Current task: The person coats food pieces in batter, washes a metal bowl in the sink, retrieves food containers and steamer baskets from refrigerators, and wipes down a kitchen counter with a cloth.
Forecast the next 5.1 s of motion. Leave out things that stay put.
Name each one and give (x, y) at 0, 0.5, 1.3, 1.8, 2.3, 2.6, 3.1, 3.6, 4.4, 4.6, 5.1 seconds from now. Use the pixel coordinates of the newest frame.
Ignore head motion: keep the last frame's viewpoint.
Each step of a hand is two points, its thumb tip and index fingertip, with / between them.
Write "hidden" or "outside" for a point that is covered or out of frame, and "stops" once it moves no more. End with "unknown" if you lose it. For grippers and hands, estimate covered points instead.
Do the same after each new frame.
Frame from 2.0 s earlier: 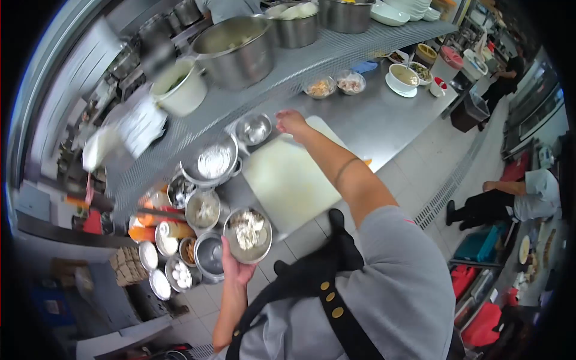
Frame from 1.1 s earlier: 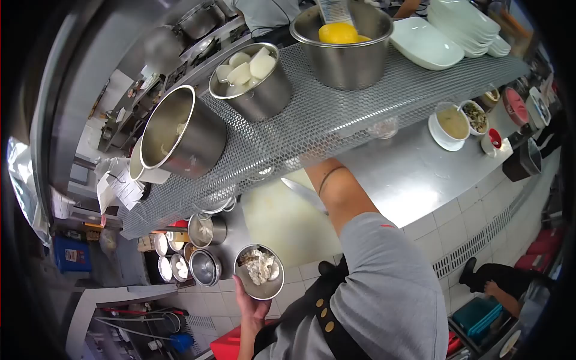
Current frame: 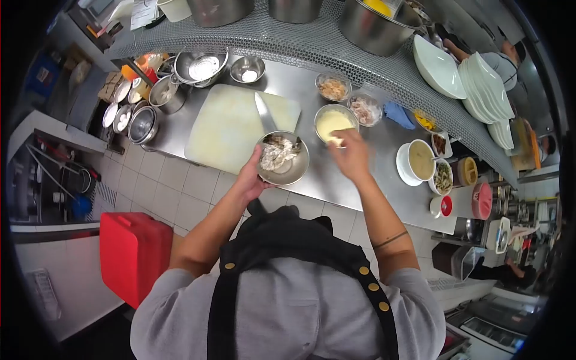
metal mixing bowl: (282, 158) (308, 158) (294, 159) (270, 169) (268, 163) (268, 161) (267, 164) (289, 160) (301, 156) (291, 156) (273, 158)
floured shrimp: hidden hidden (331, 116) (334, 122) (341, 115) (340, 115) (346, 125) (347, 122) (347, 122) hidden hidden
floured shrimp: hidden hidden hidden hidden hidden hidden hidden (296, 149) (351, 114) (347, 114) (339, 130)
left hand: (256, 145)/(274, 150) (285, 142)/(299, 151) (274, 146)/(287, 153) (246, 158)/(263, 163) (244, 154)/(262, 158) (243, 151)/(261, 156) (243, 154)/(260, 158) (268, 150)/(279, 154) (282, 146)/(290, 152) (270, 149)/(277, 152) (250, 151)/(261, 154)
right hand: (331, 144)/(332, 134) (321, 147)/(318, 145) (345, 110)/(346, 105) (339, 123)/(337, 121) (351, 110)/(350, 109) (351, 109)/(351, 107) (354, 123)/(353, 122) (305, 157)/(302, 147) (358, 115)/(359, 109) (355, 112)/(357, 107) (347, 132)/(347, 131)

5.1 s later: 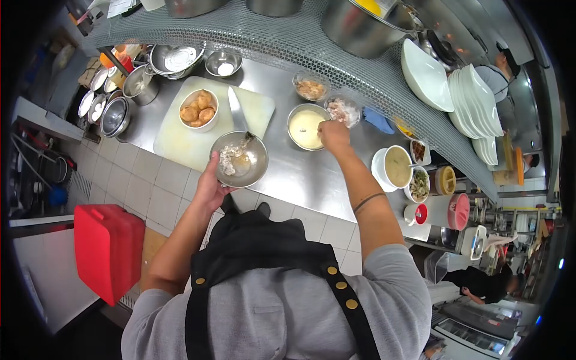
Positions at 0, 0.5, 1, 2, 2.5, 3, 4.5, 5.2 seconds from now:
metal mixing bowl: (239, 159) (238, 159) (241, 158) (262, 161) (236, 160) (237, 157) (169, 173) (180, 182)
floured shrimp: (232, 154) (232, 154) (232, 154) (258, 127) (287, 121) (308, 130) hidden hidden
white bowl of fried balls: (198, 109) (198, 109) (198, 109) (198, 109) (198, 109) (198, 109) (199, 109) (282, 310)
left hand: (215, 151)/(228, 154) (215, 151)/(228, 154) (217, 151)/(230, 154) (241, 150)/(249, 153) (212, 155)/(223, 157) (213, 150)/(223, 154) (148, 169)/(163, 168) (163, 174)/(176, 174)
right hand: (321, 134)/(322, 132) (324, 125)/(323, 122) (330, 129)/(326, 124) (320, 111)/(321, 103) (326, 111)/(327, 107) (319, 138)/(318, 136) (199, 121)/(203, 125) (277, 318)/(277, 314)

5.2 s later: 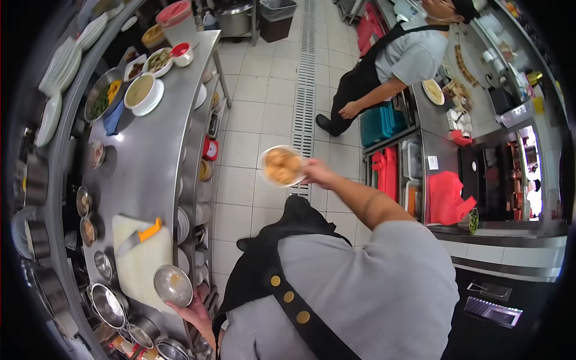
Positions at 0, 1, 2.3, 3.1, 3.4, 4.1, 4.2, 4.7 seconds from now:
metal mixing bowl: (173, 286) (244, 286) outside outside outside outside outside outside
small steel bowl: (104, 265) (104, 265) (102, 261) (102, 251) (119, 328) hidden hidden hidden
left hand: (166, 301)/(171, 290) (242, 311)/(239, 293) outside outside outside outside outside outside
right hand: (298, 169)/(296, 169) (360, 134)/(357, 136) (105, 246)/(108, 237) (104, 233)/(111, 231) (127, 306)/(128, 304) outside outside unknown

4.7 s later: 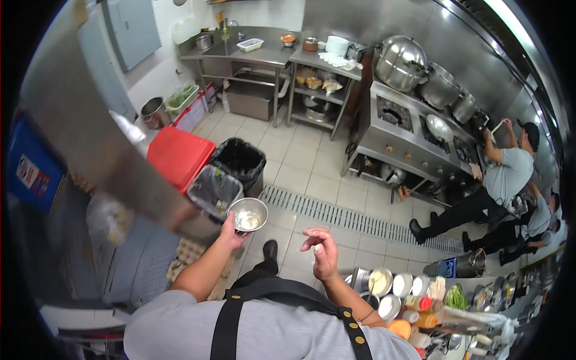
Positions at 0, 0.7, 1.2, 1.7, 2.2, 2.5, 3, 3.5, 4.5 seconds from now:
metal mixing bowl: (248, 215) (245, 120) (203, 102) (212, 53) (206, 55) (214, 43) (226, 42) (228, 44) (219, 44)
white plastic basket of shrimp: (250, 44) (250, 44) (250, 44) (250, 44) (271, 40) (300, 48) stops
mesh dish cloth: hidden hidden hidden hidden hidden hidden (205, 43) (205, 43) (215, 33)
left hand: (232, 211)/(243, 213) (236, 118)/(237, 123) (195, 101)/(200, 104) (204, 50)/(208, 53) (200, 50)/(203, 55) (209, 39)/(213, 43) (220, 39)/(224, 42) (224, 45)/(225, 46) (215, 41)/(219, 43)
right hand: (319, 246)/(311, 235) (344, 95)/(338, 99) (272, 56)/(273, 56) (247, 45)/(247, 42) (263, 43)/(263, 43) (290, 50)/(292, 50) (245, 34)/(249, 36) (233, 38)/(232, 38) (218, 30)/(219, 30)

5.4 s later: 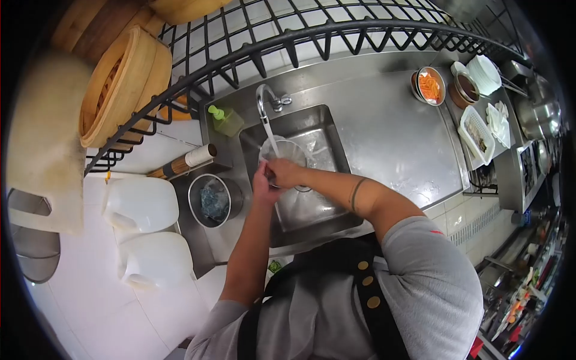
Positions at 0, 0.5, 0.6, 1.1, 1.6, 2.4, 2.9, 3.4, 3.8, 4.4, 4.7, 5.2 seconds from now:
metal mixing bowl: (283, 158) (281, 167) (278, 172) (270, 165) (282, 157) (280, 160) (281, 150) (282, 156) (281, 159) (287, 172) (290, 214) (352, 159)
mesh dish cloth: (273, 171) (256, 151) (254, 149) (277, 188) (311, 135) (301, 134) (267, 147) (272, 167) (239, 177) (208, 193) stops
left hand: (261, 158)/(279, 157) (256, 165)/(273, 163) (257, 165)/(274, 164) (251, 162)/(268, 162) (262, 159)/(270, 152) (257, 159)/(262, 155) (264, 157)/(279, 149) (261, 155)/(279, 151) (262, 175)/(267, 166) (274, 178)/(277, 160) (278, 219)/(280, 205) (354, 173)/(359, 155)
right hand: (272, 179)/(269, 174) (266, 182)/(266, 177) (283, 180)/(283, 173) (281, 188)/(277, 181) (299, 141)/(302, 138) (295, 135)/(293, 134) (270, 157)/(273, 153) (277, 173)/(278, 166) (247, 184)/(240, 174) (284, 107)/(283, 96) (281, 89)/(283, 99) (432, 186)/(431, 182)

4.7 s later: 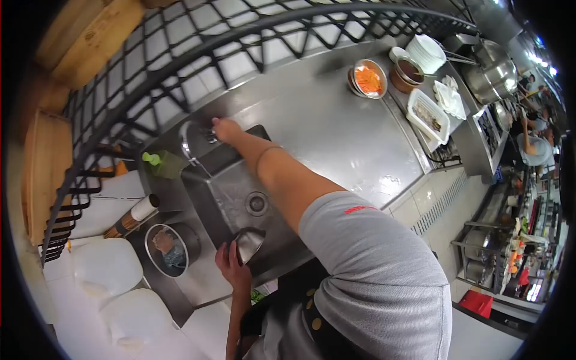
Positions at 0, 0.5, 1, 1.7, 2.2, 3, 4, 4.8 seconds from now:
metal mixing bowl: (248, 245) (308, 181) (349, 149) (379, 129) stops
white plastic basket of shrimp: (428, 117) (428, 117) (428, 117) (428, 117) (428, 117) (428, 117) (412, 119) hidden
white dumpling tray: (449, 100) (449, 100) (449, 100) (449, 103) (454, 108) (453, 110) (459, 119) (435, 120)
left hand: (237, 255)/(234, 242) (297, 197)/(297, 179) (349, 158)/(332, 152) (458, 106)/(459, 96) (454, 109)/(448, 97) (456, 109)/(455, 106) (413, 128)/(404, 128) (442, 139)/(436, 136)
right hand: (210, 119)/(216, 128) (390, 183)/(388, 179) (458, 146)/(458, 143) (454, 93)/(453, 89) (465, 103)/(463, 107) (466, 117)/(463, 120) (470, 126)/(465, 124) (452, 127)/(443, 124)

